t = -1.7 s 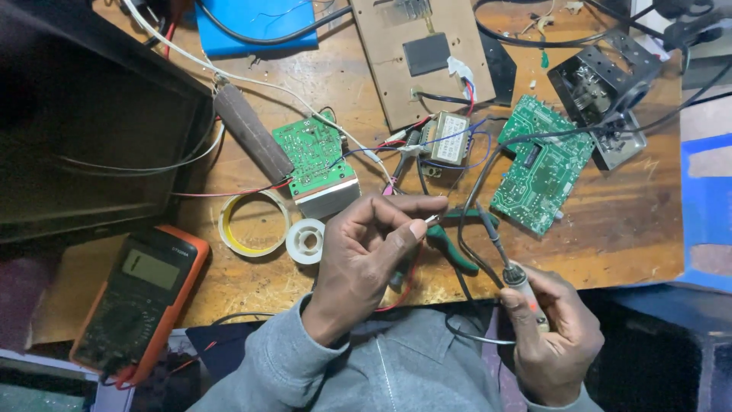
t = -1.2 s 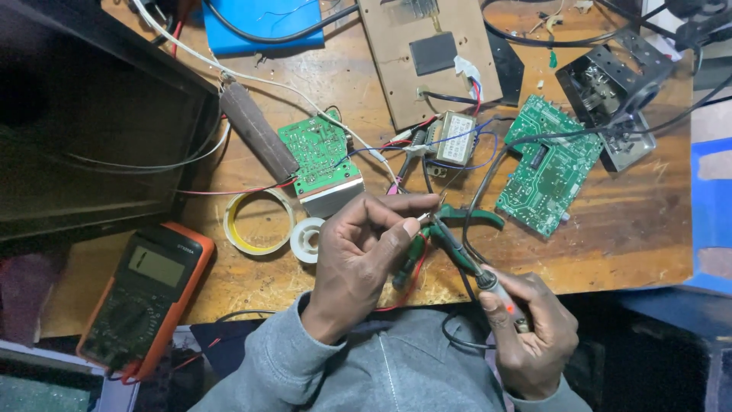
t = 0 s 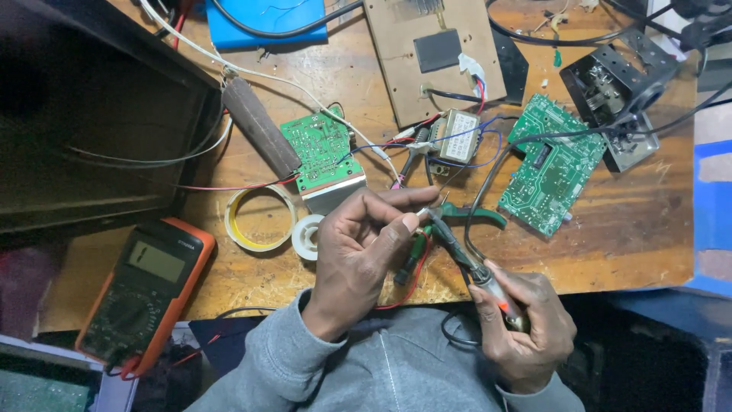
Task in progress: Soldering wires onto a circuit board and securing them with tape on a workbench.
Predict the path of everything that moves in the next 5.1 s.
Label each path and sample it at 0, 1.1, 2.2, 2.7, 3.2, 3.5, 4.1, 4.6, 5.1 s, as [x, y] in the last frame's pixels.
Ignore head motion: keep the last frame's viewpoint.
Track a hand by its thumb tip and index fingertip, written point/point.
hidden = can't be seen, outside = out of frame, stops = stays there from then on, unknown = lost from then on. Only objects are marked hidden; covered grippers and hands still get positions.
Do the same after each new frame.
soldering iron: [483, 278] [526, 260] [523, 230] [717, 185] [675, 122] [663, 126] [670, 139] stops
roll of masking tape: [261, 217] [261, 217] [261, 217] [261, 217] [261, 217] [257, 220] [340, 270] stops
short white wire: [419, 214] [417, 211] [403, 219] [407, 241] [383, 238] stops
left hand: [414, 218]/[401, 231] [409, 213]/[398, 229] [399, 217]/[387, 234] [398, 258]/[408, 248] [334, 274]/[327, 261] [258, 254]/[260, 248] [326, 316]/[340, 318] [357, 328]/[361, 304] [345, 340]/[378, 286]
right hand: [476, 284]/[496, 265] [515, 265]/[532, 254] [522, 244]/[528, 234] [712, 200]/outside [692, 134]/[699, 100] [652, 129]/[656, 128] [386, 265]/[377, 225] [385, 288]/[384, 271] [391, 293]/[397, 284]

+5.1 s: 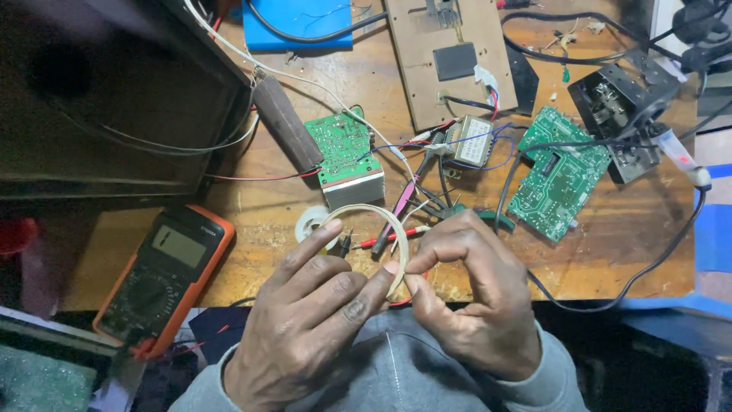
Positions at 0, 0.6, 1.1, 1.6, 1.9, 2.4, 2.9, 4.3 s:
roll of masking tape: [364, 250] [351, 251] [327, 259] [264, 210] [272, 211] stops
short white wire: [409, 214] [409, 214] [409, 214] [409, 214] [407, 213] [441, 228] [438, 228] [437, 222]
small piece of masking tape: hidden hidden hidden [430, 265] [459, 215] [446, 220] [444, 218] [437, 216]
left hand: [367, 311]/[396, 266] [375, 298]/[377, 277] [361, 292]/[356, 290] [303, 232]/[296, 234] [389, 226]/[391, 197] [435, 219]/[439, 215] [437, 231]/[439, 221] [435, 218]/[426, 206]
right hand: [409, 273]/[414, 266] [395, 280]/[395, 271] [369, 292]/[375, 271] [439, 280]/[455, 270] [466, 221]/[478, 218] [454, 225]/[459, 220] [451, 221]/[457, 218] [440, 225]/[448, 217]

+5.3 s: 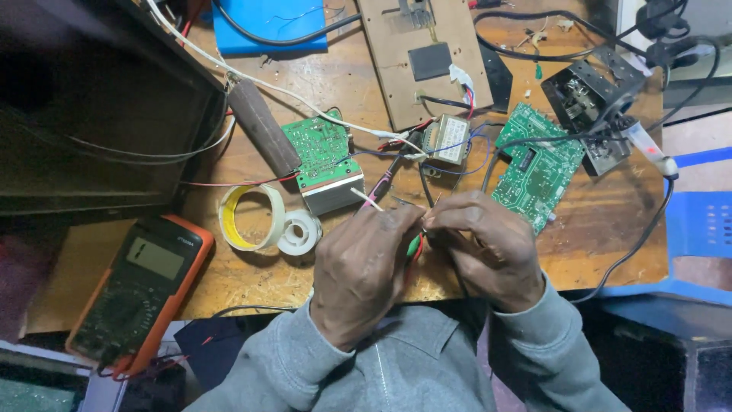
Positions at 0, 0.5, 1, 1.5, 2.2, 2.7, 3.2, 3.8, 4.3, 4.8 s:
roll of masking tape: [252, 217] [252, 217] [252, 217] [252, 217] [252, 217] [252, 217] [250, 211] [372, 233] [394, 220] [409, 248]
short white wire: [371, 201] [425, 223] [425, 223] [421, 226] [425, 237] [430, 225] [414, 233] [418, 220] [423, 203] [423, 203]
thin blue wire: [439, 149] [439, 149] [439, 149] [439, 149] [451, 141] [457, 165] [435, 150] stops
left hand: [422, 230]/[421, 212] [419, 228]/[421, 225] [414, 223]/[417, 243] [418, 225]/[420, 254] [428, 162]/[435, 171] [432, 185]/[437, 186] [275, 244]/[267, 226] [338, 275]/[347, 273] [390, 272]/[396, 260] [387, 299]/[398, 293]
right hand: [435, 227]/[430, 224] [437, 228]/[440, 217] [431, 226]/[425, 226] [428, 225]/[421, 228] [436, 225]/[437, 214] [443, 176]/[445, 171] [433, 174]/[455, 194] [394, 266]/[402, 198] [432, 278]/[472, 224] [436, 271]/[462, 219]

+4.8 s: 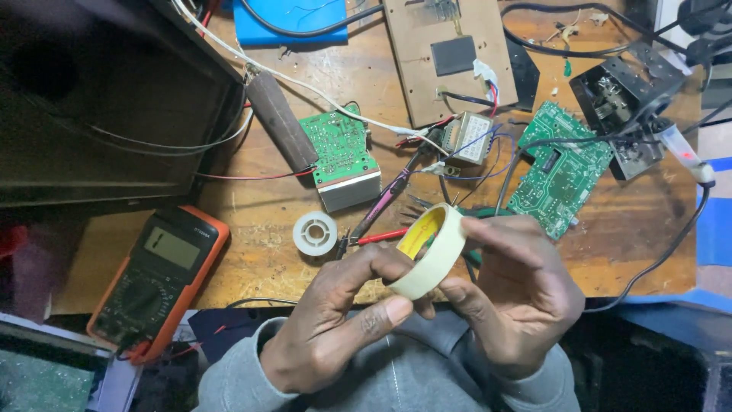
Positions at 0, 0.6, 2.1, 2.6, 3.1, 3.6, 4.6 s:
roll of masking tape: [427, 252] [416, 243] [383, 233] [382, 233] [380, 238] [384, 223] [345, 245]
left hand: [404, 307]/[415, 300] [388, 276]/[420, 271] [413, 279]/[421, 250] [418, 278]/[419, 244] [417, 273]/[412, 251] [378, 269]/[405, 225] [366, 286]/[374, 276]
right hand: [454, 278]/[483, 225] [436, 290]/[479, 256] [429, 270]/[466, 285] [430, 263]/[491, 279] [438, 259]/[454, 298] [428, 246]/[434, 238] [385, 286]/[382, 281]

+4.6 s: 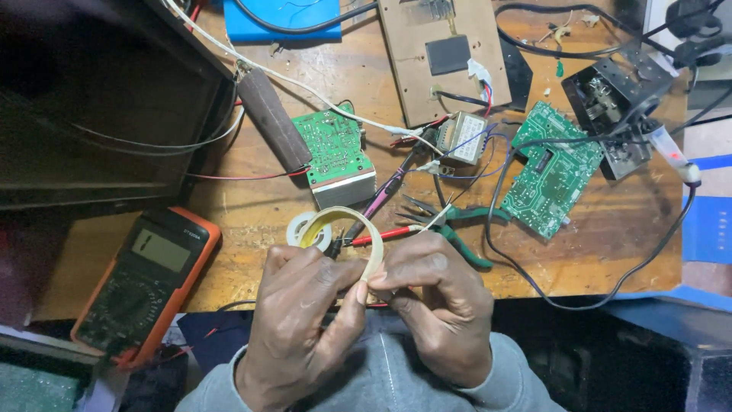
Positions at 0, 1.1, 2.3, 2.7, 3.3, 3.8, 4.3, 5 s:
roll of masking tape: [341, 246] [256, 197] stops
thin blue wire: [453, 150] [460, 152] [460, 163] [462, 165] [461, 168] [456, 158] stops
left hand: [364, 288]/[370, 278] [416, 186]/[430, 160] [430, 175]/[437, 172] [434, 177]/[442, 177] [438, 180]/[444, 171] [433, 182]/[433, 190] [440, 180]/[437, 195] [441, 181]/[438, 196]
right hand: [383, 287]/[379, 283] [445, 186]/[449, 182] [456, 173]/[454, 173] [461, 171]/[458, 174] [457, 183]/[450, 182] [460, 193]/[456, 179] [451, 187]/[448, 187] [451, 191]/[451, 192]

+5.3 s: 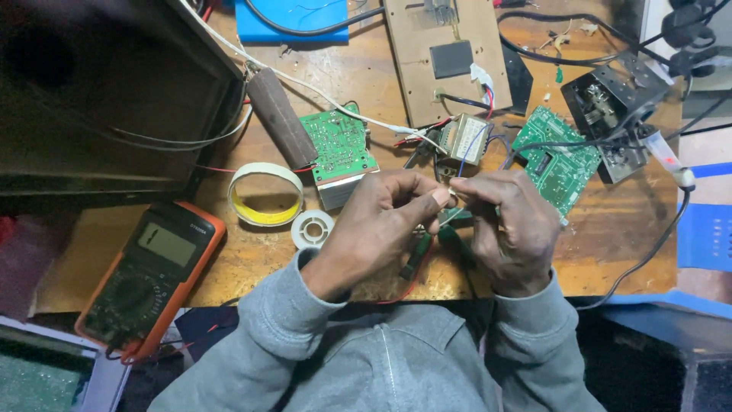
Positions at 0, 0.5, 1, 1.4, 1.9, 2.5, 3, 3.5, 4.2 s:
small green circuit board with heatsink: [340, 154] [340, 154] [340, 154] [340, 154] [340, 154] [340, 154] [322, 150] [342, 169] [357, 159]
short white wire: [433, 226] [430, 231] [412, 226] [434, 247] [428, 241] [371, 231] hidden hidden hidden
thin blue wire: [462, 167] [416, 204] [404, 196] [419, 205] [426, 205] [404, 206] [348, 155] [363, 219] [423, 201]
small piece of masking tape: [451, 192] [443, 188] [435, 183] [435, 183] [435, 183] [435, 183] [435, 183] [435, 183] hidden
dark brown rectangular block: [282, 119] [282, 119] [282, 119] [282, 119] [282, 119] [282, 119] [257, 95] [276, 90] [276, 90]
left hand: [442, 195]/[444, 208] [396, 212]/[406, 205] [388, 239]/[396, 218] [392, 237]/[415, 222] [396, 245]/[417, 230] [366, 250]/[376, 237] [307, 140]/[281, 94] [355, 185]/[315, 130] [368, 182]/[353, 119]
right hand: [466, 183]/[453, 183] [437, 195]/[430, 194] [435, 241]/[422, 228] [448, 248]/[454, 242] [436, 244]/[445, 240] [386, 240]/[379, 220] [340, 162]/[359, 141] [352, 223]/[369, 203] [425, 207]/[429, 199]

